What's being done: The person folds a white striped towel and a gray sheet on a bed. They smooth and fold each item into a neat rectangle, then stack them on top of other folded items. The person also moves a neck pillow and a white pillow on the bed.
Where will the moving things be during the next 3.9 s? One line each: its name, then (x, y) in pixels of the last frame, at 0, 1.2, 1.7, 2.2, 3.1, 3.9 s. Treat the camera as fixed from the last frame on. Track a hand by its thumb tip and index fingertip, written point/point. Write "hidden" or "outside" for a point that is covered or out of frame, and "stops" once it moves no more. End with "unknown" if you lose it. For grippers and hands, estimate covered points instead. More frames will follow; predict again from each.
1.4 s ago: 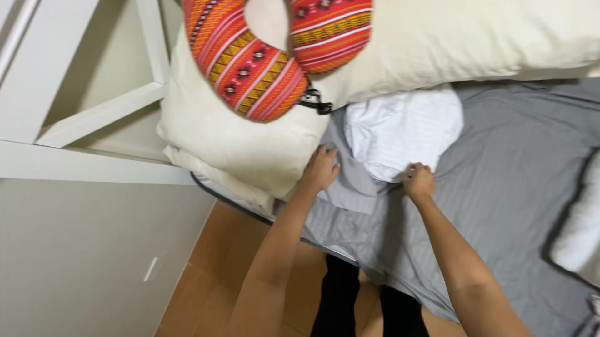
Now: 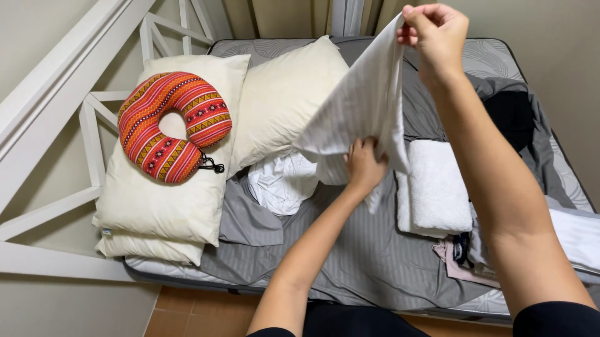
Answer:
white striped pillowcase: (361, 117) (358, 169) (376, 146) (372, 136) (375, 130) (376, 142)
left hand: (387, 154)/(375, 141) (344, 129)/(345, 123) (308, 160)/(312, 151) (258, 106)/(261, 107) (258, 23)/(256, 22) (250, 130)/(256, 128)
right hand: (407, 8)/(408, 16) (357, 134)/(354, 117) (424, 75)/(419, 72) (507, 94)/(501, 95) (539, 40)/(530, 39) (509, 140)/(505, 145)

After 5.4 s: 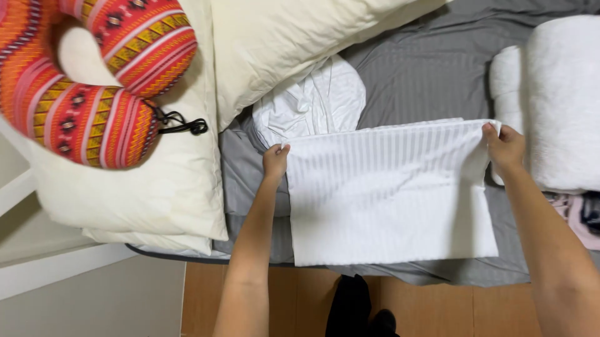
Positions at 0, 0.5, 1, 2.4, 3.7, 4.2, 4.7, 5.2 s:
white striped pillowcase: (389, 194) (383, 185) (367, 166) (448, 248) (423, 277) (380, 181) (401, 237) (453, 288)
left hand: (289, 147)/(287, 151) (304, 154)/(289, 152) (291, 214)/(286, 214) (189, 152)/(180, 138) (462, 125)/(443, 116) (372, 9)/(390, 15) (263, 86)/(263, 99) (326, 206)/(304, 177)
right hand: (485, 124)/(484, 131) (447, 154)/(473, 144) (449, 213)/(453, 215) outside (509, 185)/(568, 116) (397, 309)/(411, 243) outside outside

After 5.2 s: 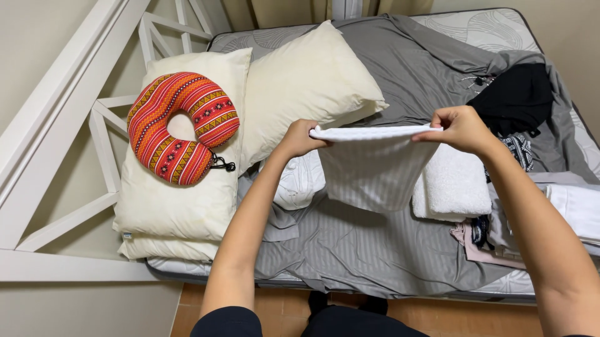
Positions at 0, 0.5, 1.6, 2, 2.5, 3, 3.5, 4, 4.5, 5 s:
white striped pillowcase: (373, 167) (356, 128) (348, 209) (348, 220) (350, 216) (347, 207) (347, 216) (348, 221) (344, 205) (341, 189)
left hand: (328, 148)/(320, 139) (315, 105)/(311, 101) (319, 224)/(317, 224) (323, 223)/(324, 226) (322, 203)/(324, 207) (320, 205)/(322, 206) (320, 216)/(317, 221) (319, 221)/(314, 222) (325, 215)/(311, 220) (340, 203)/(350, 200)
right hand: (419, 136)/(441, 136) (408, 108)/(407, 101) (385, 231)/(381, 226) (376, 223)/(373, 228) (382, 213)/(377, 217) (375, 208)/(375, 211) (374, 219)/(377, 228) (372, 221)/(384, 226) (361, 197)/(363, 199) (326, 198)/(321, 183)

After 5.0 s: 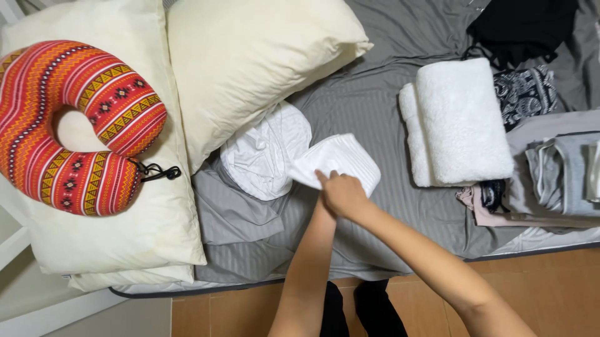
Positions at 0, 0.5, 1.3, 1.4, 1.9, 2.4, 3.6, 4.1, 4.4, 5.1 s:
white striped pillowcase: (339, 164) (332, 176) (349, 194) (342, 196) (337, 187) (383, 193) (381, 116) (368, 218) (369, 197) (368, 207)
left hand: (338, 175)/(348, 167) (314, 166)/(328, 149) (305, 159)/(328, 143) (304, 153)/(330, 138) (300, 141)/(331, 132) (322, 161)/(338, 159) (342, 139)/(336, 128) (342, 236)/(342, 235) (340, 209)/(336, 209) (341, 208)/(332, 216)
right hand: (327, 189)/(318, 169) (307, 215)/(297, 200) (318, 230)/(305, 192) (332, 263)/(306, 214) (371, 195)/(345, 194) (405, 151)/(392, 146) (410, 130)/(408, 122) (395, 239)/(388, 231) (397, 214)/(392, 210) (378, 204)/(387, 204)

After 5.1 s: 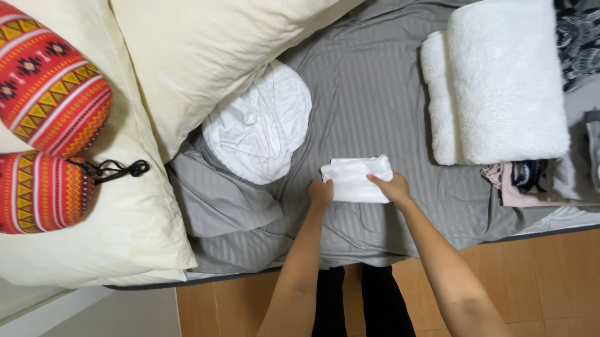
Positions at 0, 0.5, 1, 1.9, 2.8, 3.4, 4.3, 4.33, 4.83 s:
white striped pillowcase: (357, 180) (442, 209) outside outside outside stops
white striped pillowcase: (257, 124) (257, 124) (257, 124) (257, 124) (257, 124) (257, 124) (257, 124) (257, 124) (310, 82)
left hand: (330, 179)/(322, 186) (401, 186)/(400, 196) outside outside/(555, 99) (541, 94)/(511, 108) (335, 143)/(332, 145) (270, 152)/(267, 152) (271, 149)/(267, 147) (312, 125)/(278, 100)
right hand: (367, 177)/(379, 176) (455, 223)/(460, 189) outside outside outside (388, 150)/(383, 148) (296, 105)/(295, 106) (294, 109)/(293, 110) unknown

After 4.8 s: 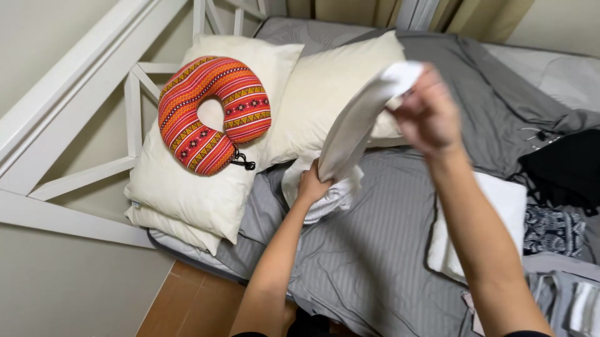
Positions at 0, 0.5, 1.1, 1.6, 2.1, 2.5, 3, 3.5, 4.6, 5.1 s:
white striped pillowcase: (342, 150) (393, 172) (354, 204) (319, 214) (341, 221) (330, 209) (351, 211) (388, 232) (340, 220) (347, 228)
left hand: (334, 181)/(322, 161) (294, 188)/(291, 188) (327, 123)/(345, 120) (346, 195)/(344, 168) (282, 165)/(283, 160) (284, 133)/(285, 131) (299, 193)/(319, 197) (321, 210)/(317, 204) (260, 200)/(260, 194) (268, 189)/(270, 179)

